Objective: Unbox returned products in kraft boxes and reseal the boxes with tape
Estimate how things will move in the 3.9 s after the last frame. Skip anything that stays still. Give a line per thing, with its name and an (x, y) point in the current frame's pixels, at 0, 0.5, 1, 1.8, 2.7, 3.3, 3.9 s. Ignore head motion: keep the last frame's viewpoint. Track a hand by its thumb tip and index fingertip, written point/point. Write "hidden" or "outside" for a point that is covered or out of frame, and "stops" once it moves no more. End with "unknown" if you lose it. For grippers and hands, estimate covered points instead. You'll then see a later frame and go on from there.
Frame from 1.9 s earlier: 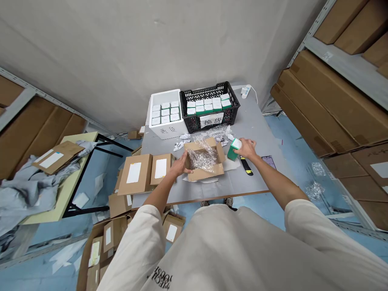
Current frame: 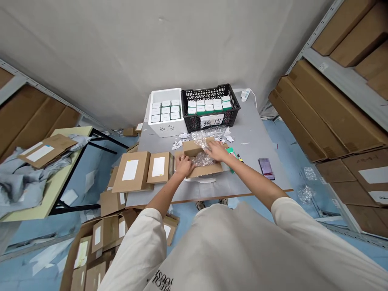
open kraft shipping box: (202, 158) (202, 159) (202, 161) (197, 148) (194, 147) stops
green and white product box: (229, 151) (229, 151) (229, 151) (229, 151) (229, 151) (231, 158) (235, 157)
clear bubble wrap: (202, 154) (199, 159) (193, 148) stops
left hand: (196, 165)/(193, 165) (189, 167)/(188, 161) (193, 176)/(192, 167) (186, 159)/(186, 157) (186, 157)/(184, 150) (205, 154)/(206, 145) (232, 166)/(226, 158)
right hand: (206, 151)/(207, 144) (205, 157)/(206, 158) (218, 157)/(217, 156) (214, 144)/(214, 141) unknown

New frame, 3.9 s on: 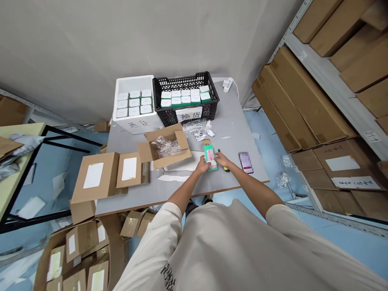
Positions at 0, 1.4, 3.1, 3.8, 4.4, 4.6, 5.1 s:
green and white product box: (210, 157) (213, 161) (209, 160) (208, 162) stops
cream bottle: hidden hidden (209, 157) (210, 155) (204, 143) (200, 140) (200, 138)
right hand: (214, 159)/(214, 155) (219, 156)/(219, 150) (210, 161)/(213, 158) (211, 156)/(213, 150) (209, 134)/(215, 123) (204, 140)/(203, 131) (203, 141)/(202, 135)

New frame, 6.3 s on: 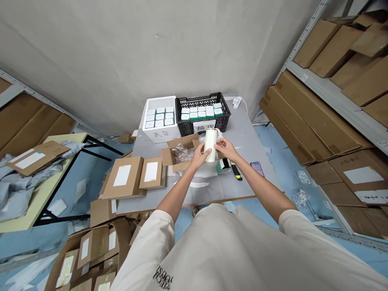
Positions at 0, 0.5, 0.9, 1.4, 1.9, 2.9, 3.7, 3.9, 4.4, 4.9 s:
cream bottle: (210, 145) (209, 144) (209, 144) (219, 151) (235, 150) (230, 151) (228, 155) (226, 158) (223, 163) hidden
left hand: (212, 150)/(208, 142) (207, 142)/(210, 145) (210, 145)/(209, 143) (221, 157)/(218, 145) (223, 166)/(226, 159) (216, 164)/(218, 162) (217, 166)/(217, 163) (218, 166)/(218, 164) (218, 167)/(218, 164) (219, 165)/(216, 159)
right hand: (214, 146)/(218, 144) (213, 146)/(214, 144) (216, 142)/(215, 140) (220, 143)/(220, 132) (236, 141)/(238, 133) (233, 143)/(236, 135) (230, 153)/(233, 144) (226, 161)/(227, 152) (223, 164)/(226, 159) (229, 164)/(229, 157)

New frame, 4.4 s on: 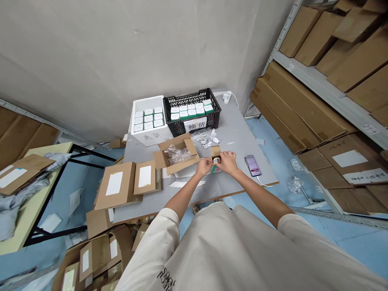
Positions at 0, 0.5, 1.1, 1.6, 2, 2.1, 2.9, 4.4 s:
green and white product box: (216, 164) (217, 164) (218, 164) (218, 164) (218, 164) (218, 164) (218, 164) (218, 144)
left hand: (212, 165)/(212, 162) (213, 163)/(210, 157) (213, 159)/(208, 148) (211, 152)/(209, 148) (216, 162)/(217, 158) (216, 164)/(217, 159) (216, 167)/(218, 162) (212, 152)/(212, 145)
right hand: (216, 161)/(219, 156) (222, 161)/(222, 154) (224, 155)/(223, 149) (223, 155)/(222, 150) (224, 160)/(222, 154) (224, 161)/(221, 155) (225, 165)/(220, 164) (219, 150)/(222, 143)

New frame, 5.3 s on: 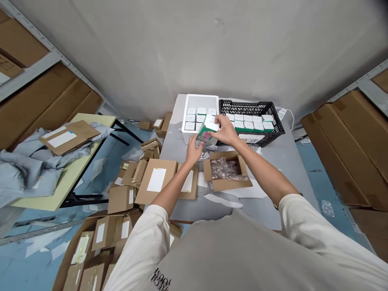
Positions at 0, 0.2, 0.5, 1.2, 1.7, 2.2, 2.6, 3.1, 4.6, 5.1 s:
open kraft shipping box: (228, 171) (228, 171) (228, 171) (228, 171) (228, 171) (228, 171) (230, 171) (229, 168) (117, 188) (127, 178)
green and white product box: (208, 130) (198, 121) (190, 110) (191, 114) stops
left hand: (203, 142)/(200, 133) (189, 127)/(190, 123) (183, 113)/(186, 114) (185, 125)/(186, 122) (186, 134)/(183, 127) (204, 168)/(202, 163) (215, 194)/(217, 175) (218, 179)/(215, 175) (105, 223)/(98, 211) (125, 207)/(126, 197)
right hand: (210, 131)/(214, 123) (197, 127)/(198, 120) (193, 121)/(190, 119) (193, 131)/(189, 129) (203, 132)/(199, 130) (247, 152)/(246, 148) (253, 172)/(247, 173) (250, 179)/(248, 174) (121, 190)/(124, 174) (153, 181)/(152, 175)

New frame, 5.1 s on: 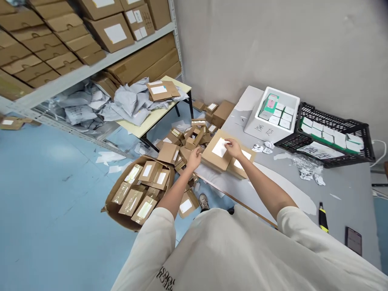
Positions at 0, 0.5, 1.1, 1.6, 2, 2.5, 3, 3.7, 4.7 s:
small sealed kraft box with white label: (242, 160) (242, 160) (245, 164) (274, 169) (302, 184) (303, 198) (307, 200) (307, 195) (304, 199)
left hand: (200, 154)/(200, 147) (221, 153)/(225, 149) (244, 177)/(243, 170) (267, 177)/(270, 171) (293, 187)/(299, 182) (300, 199)/(298, 184) (309, 190)/(296, 178) (304, 190)/(297, 184) (299, 199)/(293, 186)
right hand: (225, 144)/(224, 140) (246, 153)/(245, 149) (258, 164)/(259, 158) (294, 181)/(291, 172) (322, 202)/(323, 195) (327, 214)/(325, 207) (337, 202)/(335, 199) (334, 207)/(332, 207) (331, 214)/(329, 210)

